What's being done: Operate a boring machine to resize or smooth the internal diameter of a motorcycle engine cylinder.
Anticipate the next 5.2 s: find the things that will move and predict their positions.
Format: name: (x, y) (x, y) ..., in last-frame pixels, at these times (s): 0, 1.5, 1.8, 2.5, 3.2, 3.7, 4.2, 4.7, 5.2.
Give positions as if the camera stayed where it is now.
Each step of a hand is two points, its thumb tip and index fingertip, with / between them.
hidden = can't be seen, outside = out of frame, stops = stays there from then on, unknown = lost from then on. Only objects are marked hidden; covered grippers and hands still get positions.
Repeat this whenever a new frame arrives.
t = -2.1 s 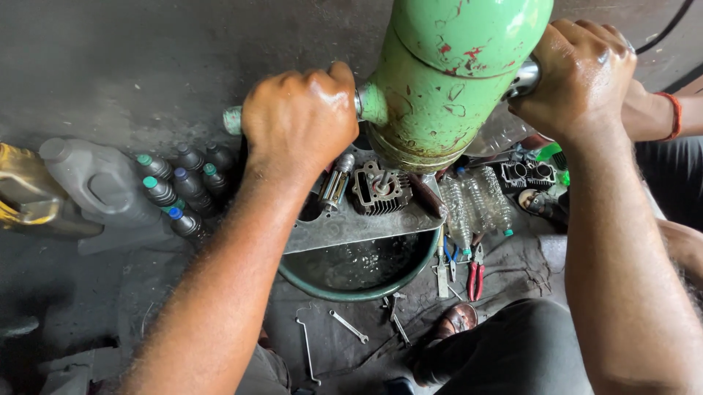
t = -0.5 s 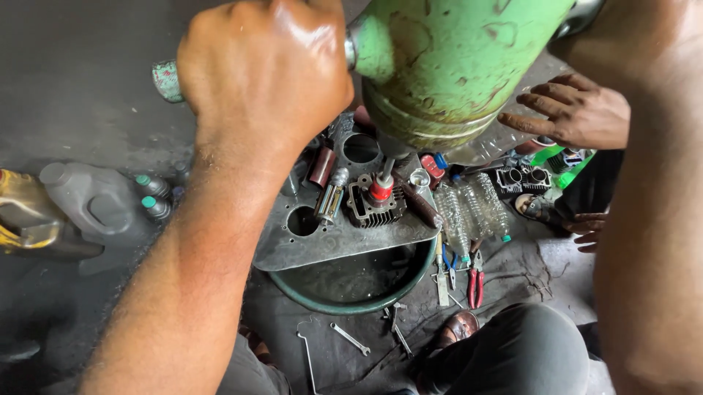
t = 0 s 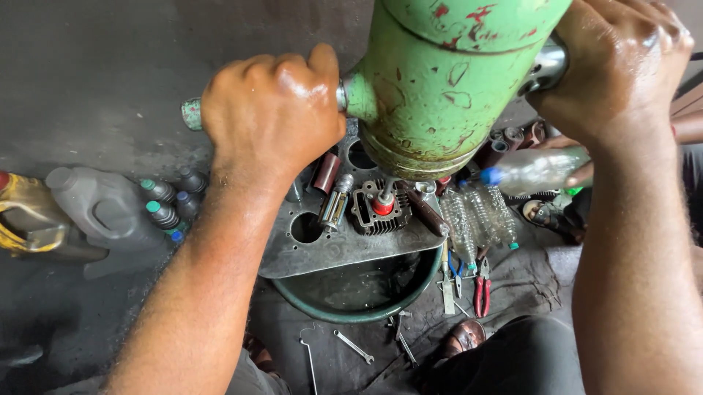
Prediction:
green two-handled boring drill: (445, 71) (447, 74) (455, 64) (447, 72) (441, 80) (459, 84) (445, 68) (447, 58) (437, 70)
left hand: (310, 91)/(307, 93) (319, 91)/(311, 78) (320, 71)/(314, 60) (304, 74)/(309, 73) (315, 95)/(313, 98) (350, 112)/(345, 130) (328, 84)/(313, 62) (310, 50)/(310, 40) (316, 76)/(310, 59)
right hand: (566, 72)/(565, 49) (543, 78)/(552, 28) (557, 55)/(574, 18) unknown

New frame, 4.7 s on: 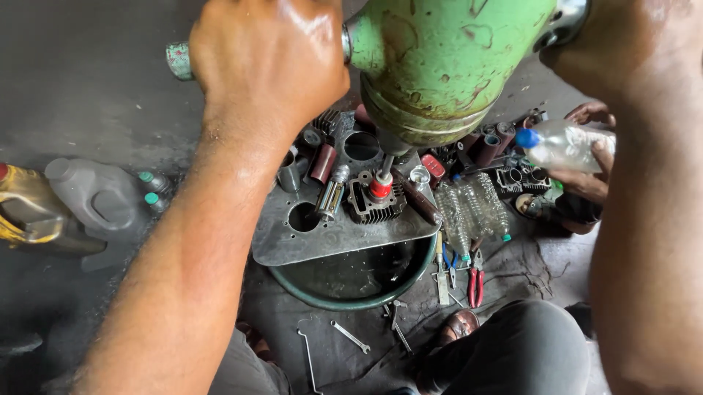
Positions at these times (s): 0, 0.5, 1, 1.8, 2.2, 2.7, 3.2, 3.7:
green two-handled boring drill: (448, 49) (439, 61) (440, 73) (456, 55) (467, 44) (440, 60) (437, 74) (469, 73)
left hand: (310, 40)/(310, 30) (316, 67)/(310, 49) (311, 86)/(315, 90) (337, 77)/(325, 60) (342, 33)/(335, 24) (300, 47)/(308, 26) (303, 79)/(308, 78) (354, 100)/(345, 119)
right hand: (553, 43)/(579, 12) (555, 71)/(560, 31) (529, 80)/(544, 61) (529, 35)/(539, 6) unknown

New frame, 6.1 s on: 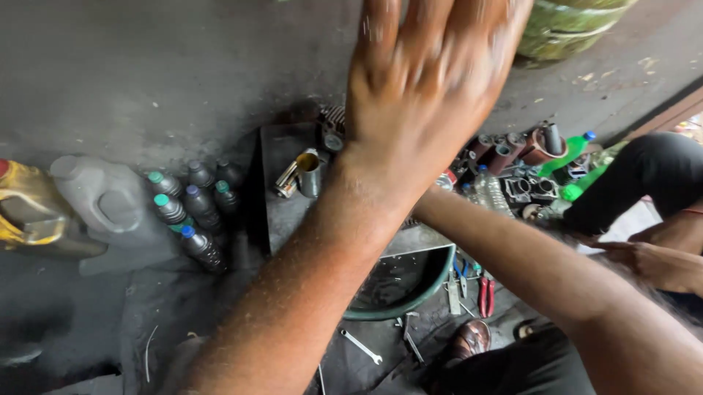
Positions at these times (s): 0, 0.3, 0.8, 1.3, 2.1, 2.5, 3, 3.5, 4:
green two-handled boring drill: (566, 22) (387, 37) stops
red-topped abrasive honing tool: hidden hidden (418, 176) (316, 225) (269, 232) stops
clear oil bottle with teal cap: hidden (444, 116) (435, 131) (470, 139) (516, 245) (514, 249) (523, 244) (529, 228) (538, 215)
left hand: (474, 16)/outside (375, 178)/(374, 161) (425, 193)/(407, 163) (317, 230)/(312, 223) (400, 248)/(395, 206) (407, 251)/(399, 208) (408, 245)/(400, 207) (402, 212)/(378, 195) (381, 184)/(376, 188)
right hand: (363, 166)/(356, 144) (413, 200)/(420, 194) (456, 128)/(439, 107) (454, 144)/(471, 127) (486, 232)/(485, 219) (486, 234)/(483, 227) (493, 231)/(488, 223) (499, 217)/(495, 208) (506, 206)/(500, 196)

